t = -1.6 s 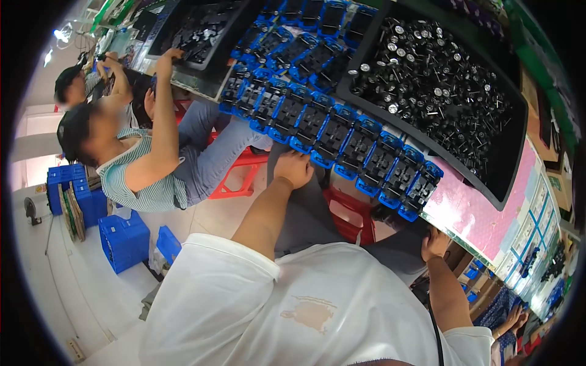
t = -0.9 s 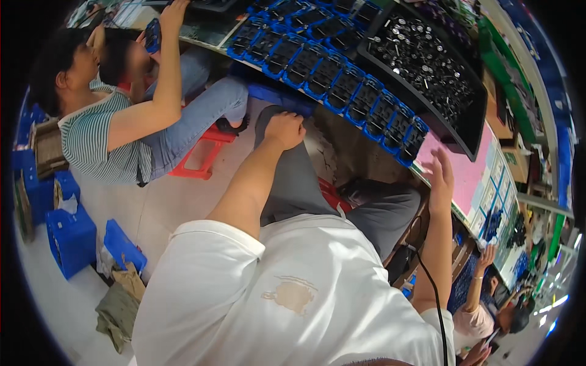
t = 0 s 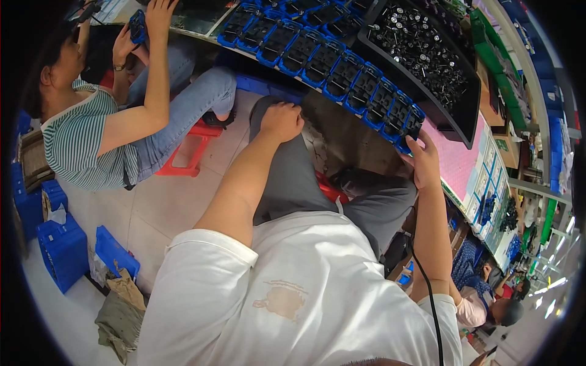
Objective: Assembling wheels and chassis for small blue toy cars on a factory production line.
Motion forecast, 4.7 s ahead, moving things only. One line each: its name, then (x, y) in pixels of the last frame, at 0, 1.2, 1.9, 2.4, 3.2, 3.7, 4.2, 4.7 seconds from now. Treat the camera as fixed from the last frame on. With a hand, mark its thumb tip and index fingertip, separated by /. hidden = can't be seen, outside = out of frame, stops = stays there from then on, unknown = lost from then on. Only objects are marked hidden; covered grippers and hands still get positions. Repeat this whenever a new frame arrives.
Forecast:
row of blue toy car chassis: (328, 66) (332, 81) stops
left hand: (300, 118)/(295, 117) (305, 121)/(300, 120) (291, 115)/(287, 113) (287, 111)/(281, 109) (278, 114)/(267, 111) stops
right hand: (409, 138)/(411, 128) (412, 147)/(417, 138) (388, 198)/(395, 195) (391, 185)/(393, 186) (387, 187)/(391, 189) stops

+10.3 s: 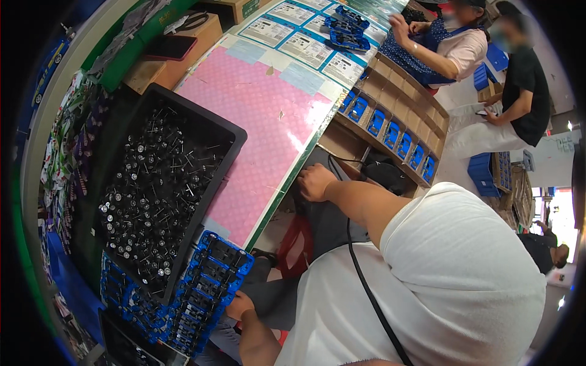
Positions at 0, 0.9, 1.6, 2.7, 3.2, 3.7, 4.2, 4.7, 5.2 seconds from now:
left hand: (235, 290)/(234, 296) (236, 291)/(233, 296) (235, 292)/(234, 296) (237, 290)/(231, 291) (240, 285)/(226, 282) (239, 283)/(233, 283) (242, 283)/(231, 282) (239, 284)/(233, 284) (236, 285)/(222, 282)
right hand: (304, 193)/(307, 185) (305, 192)/(308, 183) (303, 192)/(307, 184) (307, 190)/(309, 181) (311, 181)/(314, 176) (313, 176)/(314, 171) (312, 175)/(313, 170) (313, 179)/(316, 173) (308, 186)/(310, 178)

